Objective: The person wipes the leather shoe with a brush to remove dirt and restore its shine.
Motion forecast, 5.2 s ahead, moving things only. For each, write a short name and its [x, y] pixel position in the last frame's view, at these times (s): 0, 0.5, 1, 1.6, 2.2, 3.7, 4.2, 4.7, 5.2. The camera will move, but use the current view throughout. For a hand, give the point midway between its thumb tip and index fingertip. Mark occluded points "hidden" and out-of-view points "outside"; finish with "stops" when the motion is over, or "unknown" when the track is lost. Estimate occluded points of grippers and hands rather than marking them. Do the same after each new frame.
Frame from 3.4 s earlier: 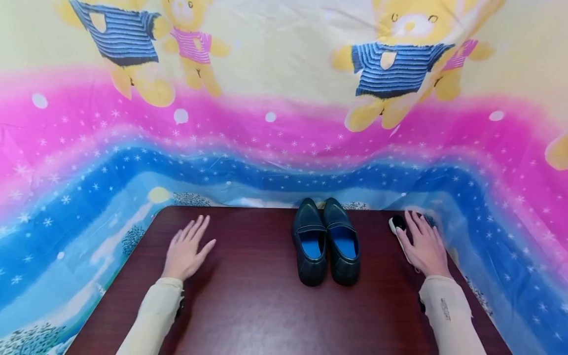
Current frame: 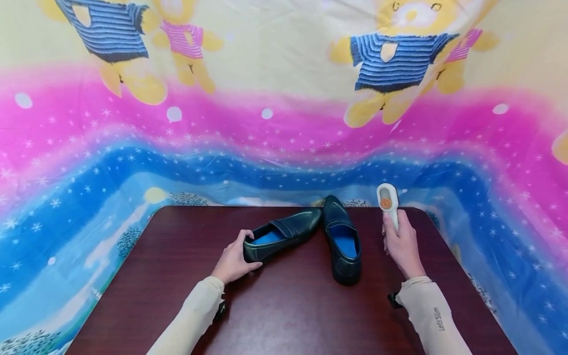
black leather loafer: [280, 236] [274, 239] [267, 232] [262, 231] stops
white shoe brush with orange spot: [390, 209] [375, 208] [358, 205] [281, 228] [238, 242] [236, 243] [246, 237] [266, 227] [244, 244]
left hand: [260, 251] [251, 250] [243, 239] [241, 241] stops
right hand: [388, 218] [372, 214] [357, 211] [286, 234] [244, 248] [241, 247] [252, 244] [271, 235] [251, 254]

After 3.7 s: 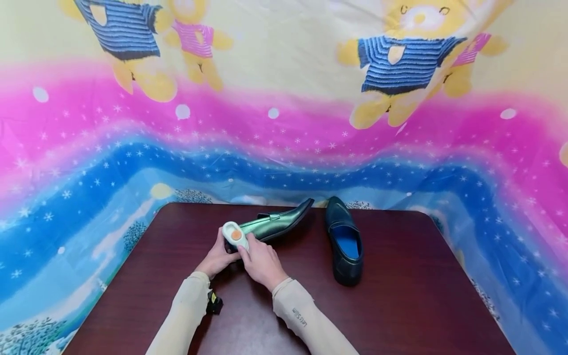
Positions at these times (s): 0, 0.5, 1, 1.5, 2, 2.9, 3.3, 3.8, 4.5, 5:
white shoe brush with orange spot: [240, 240] [250, 235] [269, 225] [247, 242] [271, 231] [250, 243] [282, 232] [278, 227] [273, 223] [271, 223]
right hand: [245, 244] [255, 242] [274, 234] [254, 252] [277, 240] [257, 252] [286, 242] [282, 235] [276, 232] [276, 233]

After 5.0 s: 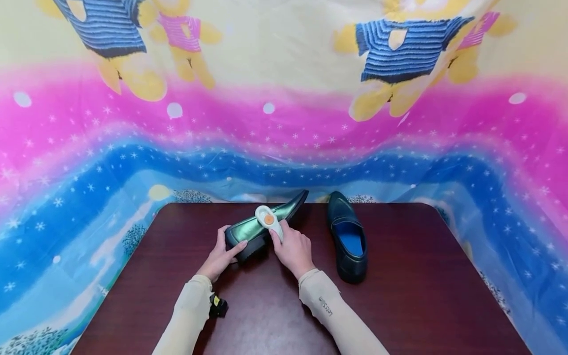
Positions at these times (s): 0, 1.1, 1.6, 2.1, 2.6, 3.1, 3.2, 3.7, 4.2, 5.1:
white shoe brush with orange spot: [271, 223] [289, 221] [266, 235] [276, 230] [297, 221] [288, 232] [278, 244] [284, 235] [298, 221] [298, 223]
right hand: [276, 232] [293, 233] [274, 243] [283, 241] [301, 232] [293, 242] [287, 251] [291, 245] [304, 233] [303, 235]

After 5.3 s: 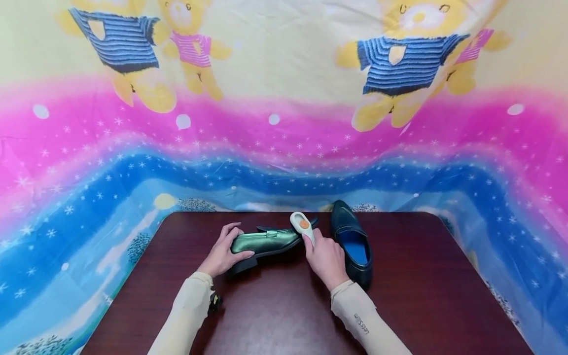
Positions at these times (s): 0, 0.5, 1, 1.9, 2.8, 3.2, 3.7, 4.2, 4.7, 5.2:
white shoe brush with orange spot: [305, 228] [285, 246] [312, 229] [316, 223] [298, 234] [318, 221] [296, 233] [323, 224] [303, 237] [328, 223]
right hand: [311, 239] [295, 254] [319, 242] [321, 229] [306, 241] [323, 230] [300, 238] [329, 229] [311, 241] [334, 231]

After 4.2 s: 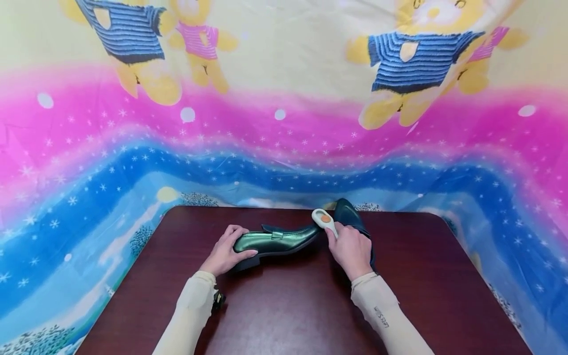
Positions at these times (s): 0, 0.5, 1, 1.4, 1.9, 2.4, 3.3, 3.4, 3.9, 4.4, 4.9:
white shoe brush with orange spot: [327, 222] [306, 235] [331, 221] [303, 233] [324, 223] [314, 224] [298, 244] [300, 244] [319, 232] [292, 238] [317, 230]
right hand: [333, 228] [314, 239] [337, 230] [312, 238] [330, 234] [321, 233] [303, 253] [305, 252] [324, 241] [295, 240] [316, 233]

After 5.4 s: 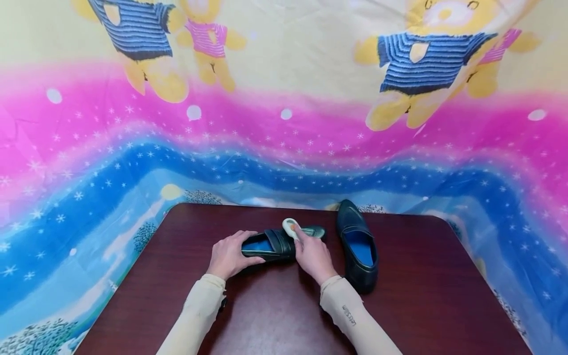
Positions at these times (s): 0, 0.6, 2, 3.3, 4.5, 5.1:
white shoe brush with orange spot: [295, 233] [312, 226] [301, 223] [315, 226] [300, 221] [298, 218]
left hand: [263, 247] [263, 247] [262, 247] [260, 242] [253, 239] [253, 255]
right hand: [298, 233] [312, 227] [304, 223] [315, 229] [303, 224] [301, 222]

